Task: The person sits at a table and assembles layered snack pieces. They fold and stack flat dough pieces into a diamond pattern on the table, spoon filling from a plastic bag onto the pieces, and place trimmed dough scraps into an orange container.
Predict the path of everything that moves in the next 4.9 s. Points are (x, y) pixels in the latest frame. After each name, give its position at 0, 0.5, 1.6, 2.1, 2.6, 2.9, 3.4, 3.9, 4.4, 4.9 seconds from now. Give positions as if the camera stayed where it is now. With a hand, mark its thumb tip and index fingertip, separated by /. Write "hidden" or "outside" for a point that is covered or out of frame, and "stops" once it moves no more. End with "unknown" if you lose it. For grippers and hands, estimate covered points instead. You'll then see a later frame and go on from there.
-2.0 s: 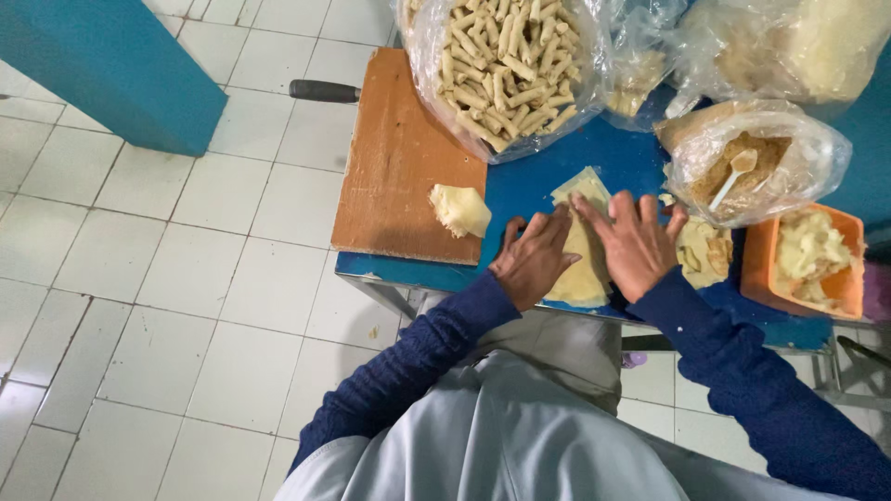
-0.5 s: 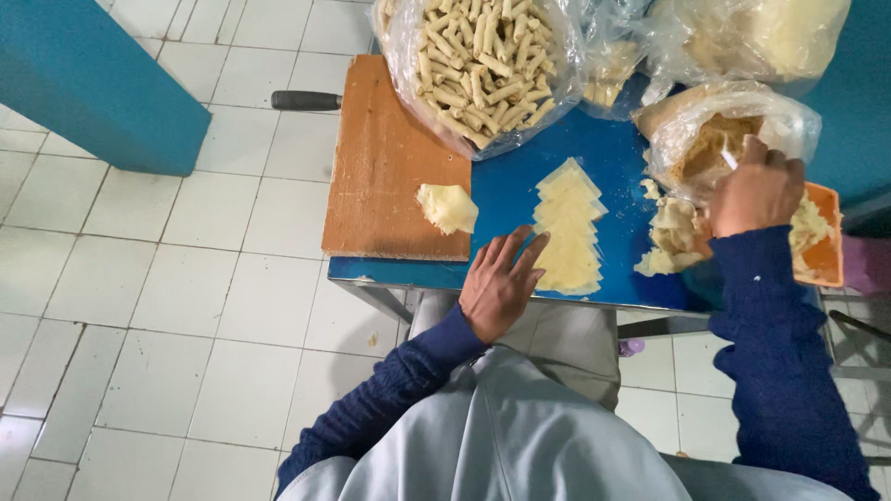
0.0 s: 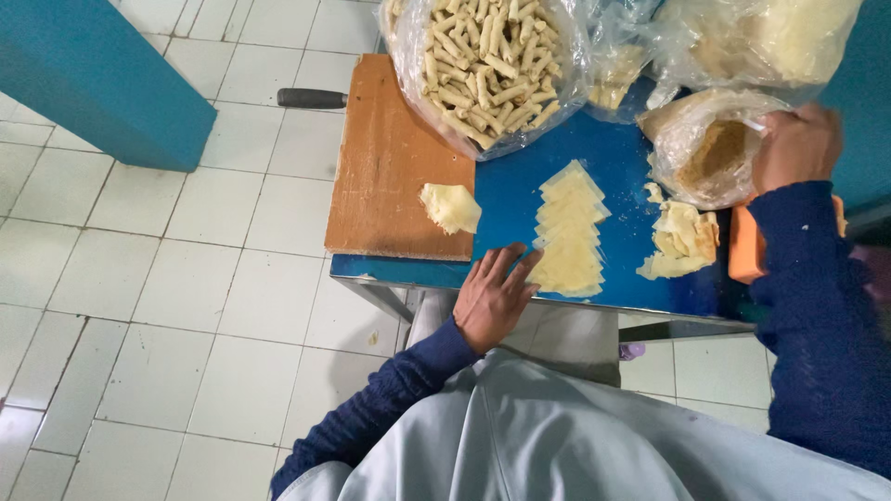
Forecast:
white plastic spoon: (752, 124) (729, 152) (690, 217) (591, 280) (584, 285) (672, 231) (722, 168) stops
left hand: (536, 287)/(539, 249) (542, 287)/(530, 257) (537, 278)/(526, 265) (534, 279)/(530, 263) (539, 285)/(536, 276) (543, 280)/(538, 280) (551, 279)/(545, 271) (564, 301)/(563, 270) (566, 305)/(566, 275) (558, 271)/(563, 265)
right hand: (775, 136)/(763, 126) (756, 170)/(752, 167) (709, 253)/(705, 234) (632, 299)/(619, 281) (647, 317)/(612, 294) (708, 271)/(703, 253) (622, 270)/(621, 263) (601, 287)/(607, 287) (585, 293)/(586, 276) (582, 269)/(587, 264)

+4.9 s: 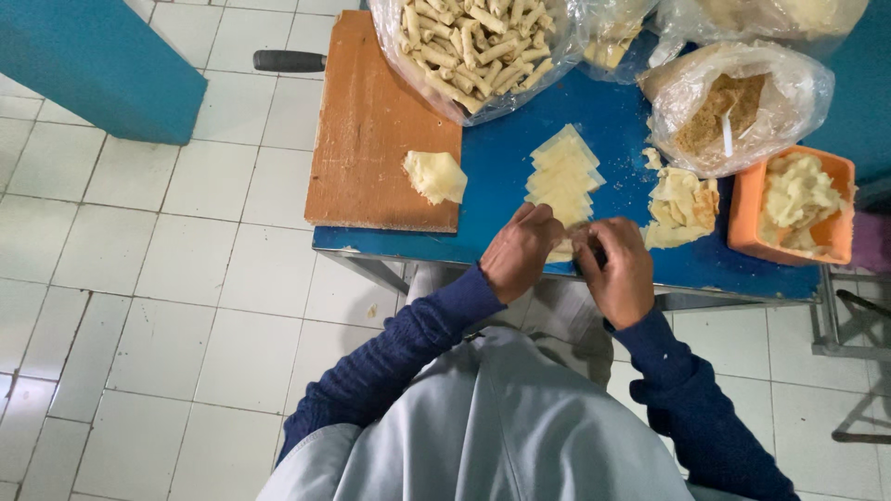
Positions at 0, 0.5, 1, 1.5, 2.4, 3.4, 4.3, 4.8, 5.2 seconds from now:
thin pale dough wrapper: (568, 239) (562, 247) (550, 248) (554, 248) (560, 245) (564, 214) hidden hidden hidden
left hand: (553, 242)/(558, 237) (557, 252)/(551, 245) (532, 253)/(535, 235) (538, 239)/(539, 232) (555, 246)/(552, 242) (546, 271)/(555, 245) (532, 259)/(521, 242) (529, 257)/(522, 246) (526, 259)/(527, 247)
right hand: (578, 241)/(583, 235) (568, 252)/(573, 241) (569, 251)/(571, 241) (566, 253)/(570, 242) (566, 248)/(572, 240) (602, 226)/(571, 186) (719, 153)/(734, 144) (727, 154)/(744, 153) (751, 174)/(751, 166)

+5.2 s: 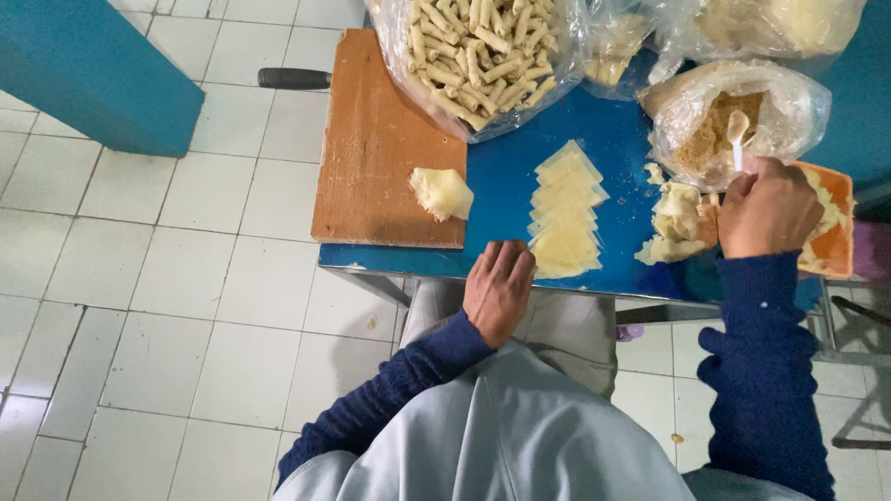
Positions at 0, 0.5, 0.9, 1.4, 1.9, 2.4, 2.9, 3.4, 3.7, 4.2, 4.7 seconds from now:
white plastic spoon: (737, 142) (717, 155) (635, 237) (569, 263) (677, 215) (712, 144) stops
left hand: (529, 272)/(530, 260) (532, 269)/(533, 257) (527, 266)/(528, 244) (524, 256)/(522, 230) (536, 273)/(539, 239) (533, 262)/(539, 244) (532, 259)/(537, 245) (540, 266)/(539, 256) (538, 249)/(545, 244) (546, 254)/(543, 248) (545, 241)/(541, 242)
right hand: (748, 186)/(747, 177) (733, 186)/(731, 175) (671, 274)/(658, 258) (616, 287)/(603, 267) (710, 257)/(709, 244) (621, 246)/(610, 236) (570, 278)/(579, 256) (564, 257)/(573, 254) (564, 253)/(560, 245) stops

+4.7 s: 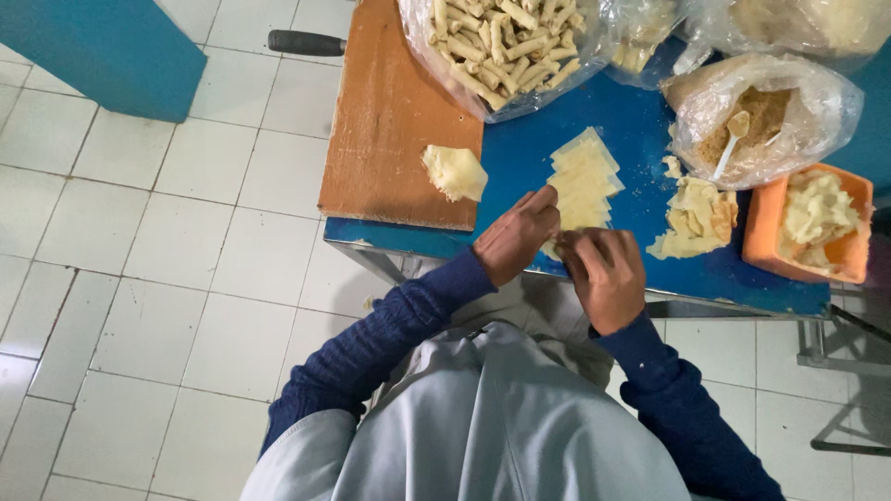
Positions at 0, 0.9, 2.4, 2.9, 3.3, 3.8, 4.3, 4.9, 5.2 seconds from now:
white plastic spoon: (732, 141) (732, 141) (725, 158) (737, 162) (602, 242) (604, 242) (603, 240) (726, 164) (722, 147)
thin pale dough wrapper: (558, 238) (566, 215) hidden hidden hidden hidden hidden hidden hidden
left hand: (552, 230)/(548, 230) (548, 281)/(558, 249) (549, 253)/(541, 235) (545, 248)/(544, 239) (538, 243)/(555, 224) (538, 246)/(568, 224) (538, 249)/(564, 231) (548, 242)/(560, 227) (556, 257)/(561, 231)
right hand: (568, 248)/(569, 236) (575, 225)/(563, 175) (735, 185)/(736, 170) (753, 207)/(750, 186) (641, 275)/(625, 253) (648, 264)/(625, 238) (644, 259)/(625, 235) (745, 203)/(747, 186) (676, 202)/(678, 196)

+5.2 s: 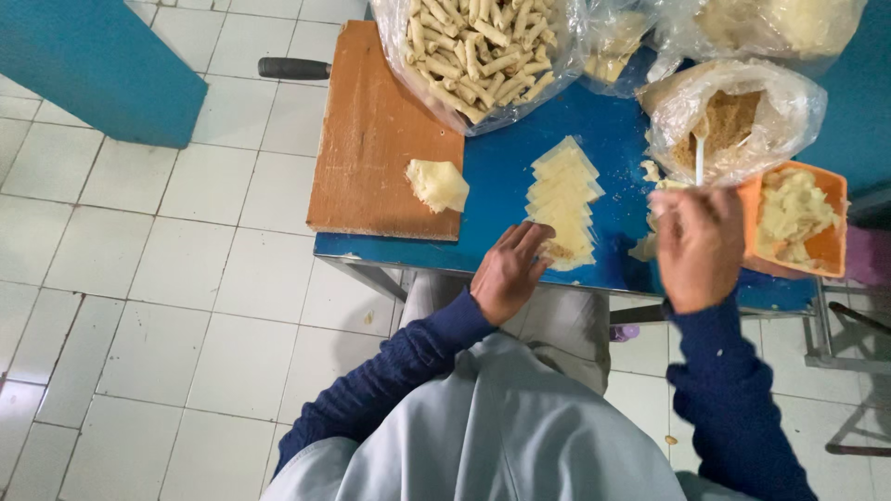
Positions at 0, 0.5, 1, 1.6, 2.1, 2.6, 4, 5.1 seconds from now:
thin pale dough wrapper: (567, 249) (565, 247) (560, 251) (561, 244) (562, 236) (558, 236) (555, 148) hidden
left hand: (547, 264)/(551, 239) (548, 263)/(552, 238) (551, 261)/(554, 243) (553, 249)/(555, 242) (552, 240)/(553, 234) (553, 237)/(551, 230) (544, 270)/(555, 242) (540, 245)/(530, 230)
right hand: (662, 206)/(663, 199) (598, 254)/(601, 251) (575, 257)/(576, 246) (570, 251)/(571, 240) (568, 240)/(574, 234) (565, 241)/(569, 232) (568, 148)/(572, 98) (717, 178)/(714, 164)

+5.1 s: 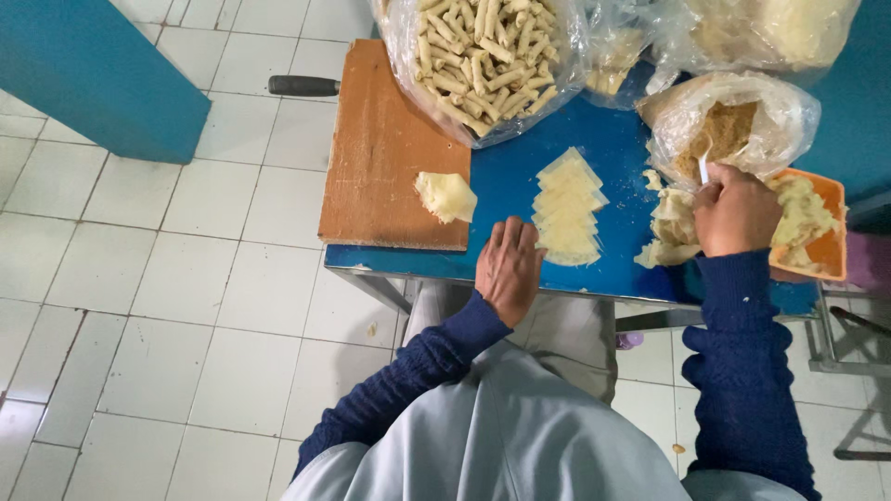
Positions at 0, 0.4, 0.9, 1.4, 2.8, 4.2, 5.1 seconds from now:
white plastic spoon: (703, 164) (708, 161) (615, 237) (591, 251) (709, 144) stops
left hand: (543, 254)/(534, 239) (537, 252)/(530, 236) (536, 247)/(533, 244) (537, 255)/(565, 233) (544, 249)/(547, 228) (549, 265)/(550, 233) (552, 265)/(554, 233)
right hand: (715, 185)/(712, 172) (726, 189)/(722, 176) (642, 266)/(633, 244) (633, 269)/(614, 247) (682, 203)/(676, 187) (598, 252)/(606, 254) (588, 262)/(590, 235)

